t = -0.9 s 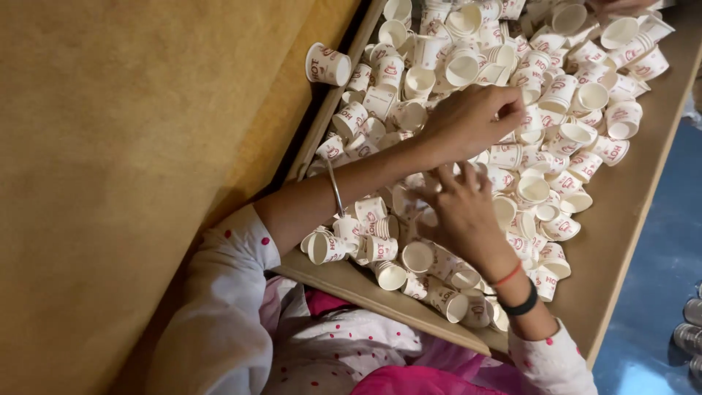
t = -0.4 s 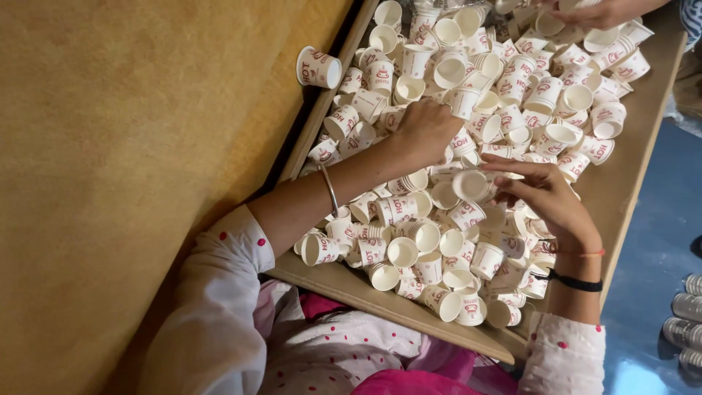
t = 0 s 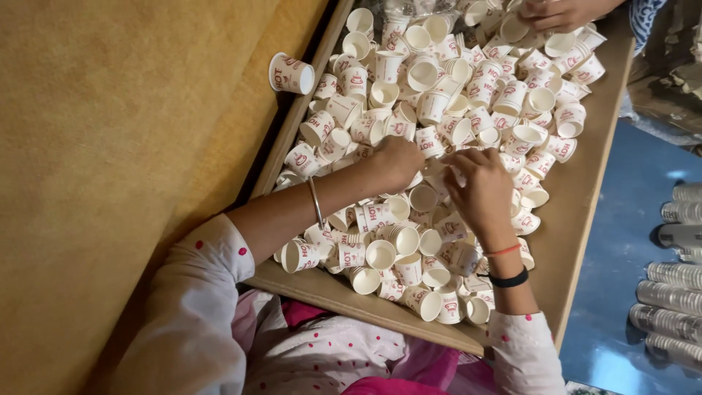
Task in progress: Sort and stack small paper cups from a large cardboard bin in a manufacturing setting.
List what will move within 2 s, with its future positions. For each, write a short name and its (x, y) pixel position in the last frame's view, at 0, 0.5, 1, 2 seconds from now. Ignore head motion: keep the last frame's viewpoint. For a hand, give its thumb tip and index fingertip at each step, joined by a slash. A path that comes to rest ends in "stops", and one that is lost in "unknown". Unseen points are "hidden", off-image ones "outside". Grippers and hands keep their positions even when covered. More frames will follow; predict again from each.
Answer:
short stack of white paper cups: hidden (397, 196) (377, 217) (482, 141)
left hand: (399, 176)/(401, 169) (399, 188)/(395, 165) (378, 202)/(370, 189) (477, 167)/(487, 127)
right hand: (445, 171)/(444, 162) (424, 203)/(431, 171) (397, 230)/(396, 200) (362, 237)/(357, 195)

